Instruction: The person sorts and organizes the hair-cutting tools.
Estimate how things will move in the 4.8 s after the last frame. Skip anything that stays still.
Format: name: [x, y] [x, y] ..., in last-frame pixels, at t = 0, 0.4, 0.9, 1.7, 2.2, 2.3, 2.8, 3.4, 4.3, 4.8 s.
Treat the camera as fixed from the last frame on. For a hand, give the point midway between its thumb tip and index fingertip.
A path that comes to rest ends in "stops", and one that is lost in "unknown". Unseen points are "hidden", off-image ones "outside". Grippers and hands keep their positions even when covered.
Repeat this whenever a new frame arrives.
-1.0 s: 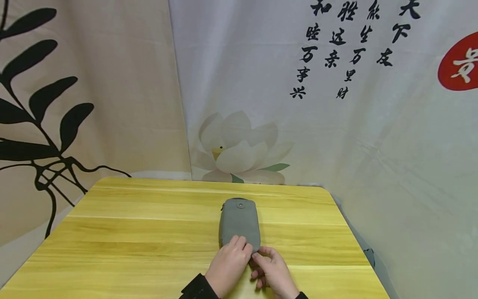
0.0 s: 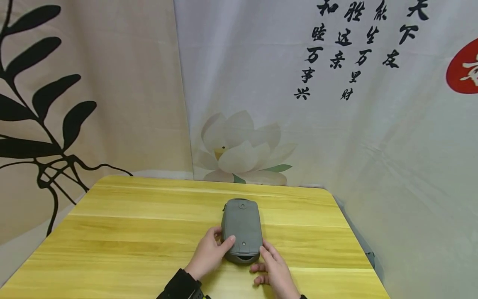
grey zippered tool pouch: [242, 230] [238, 235] [230, 243] [228, 247] [227, 247] [227, 247] [227, 248] [228, 249] [228, 255] [229, 257]
left hand: [224, 230] [220, 231] [219, 240] stops
right hand: [259, 243] [254, 248] [246, 259] [244, 264] [243, 263] [243, 263] [244, 262] [242, 232] [202, 222] [201, 233]

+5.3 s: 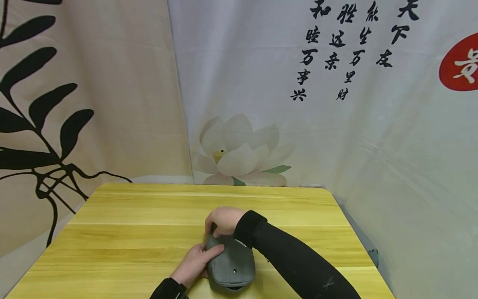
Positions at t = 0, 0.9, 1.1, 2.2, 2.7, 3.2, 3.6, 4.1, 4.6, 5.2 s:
right hand: [209, 235] [204, 224] [204, 223] [207, 219] [207, 218] [208, 216] [210, 215] [214, 214] stops

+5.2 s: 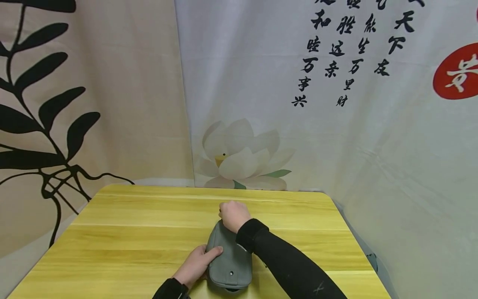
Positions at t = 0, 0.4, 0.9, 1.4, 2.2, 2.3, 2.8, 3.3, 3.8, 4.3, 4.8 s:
right hand: [218, 215] [219, 213] [220, 214] [222, 214] [227, 216] [228, 216] [229, 217] [230, 214] [232, 216] [235, 219] [238, 216]

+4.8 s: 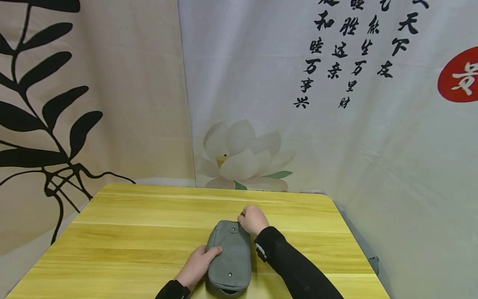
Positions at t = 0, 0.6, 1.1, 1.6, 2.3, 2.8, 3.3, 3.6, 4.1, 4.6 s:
right hand: [240, 220] [243, 221] [246, 221] [247, 223] [246, 224] [244, 225] [247, 228] [247, 229] [247, 232] [247, 234]

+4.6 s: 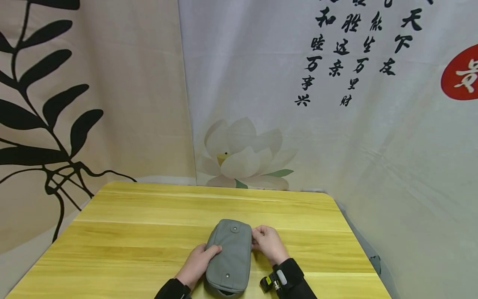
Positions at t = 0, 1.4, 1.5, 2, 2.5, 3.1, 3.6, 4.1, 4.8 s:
right hand: [247, 232] [247, 239] [246, 240] [246, 242] [246, 246] [245, 247] [244, 246] [246, 249] [246, 251]

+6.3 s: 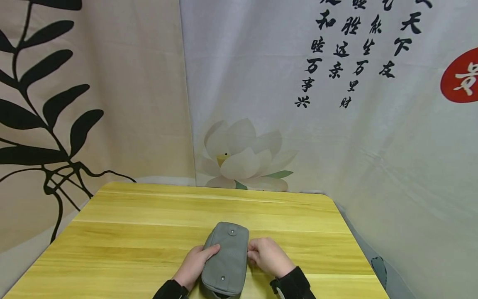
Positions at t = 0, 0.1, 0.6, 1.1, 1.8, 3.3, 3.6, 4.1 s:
right hand: [245, 257] [246, 257] [245, 258] [244, 260] [244, 261] [244, 266] [244, 267] [244, 270]

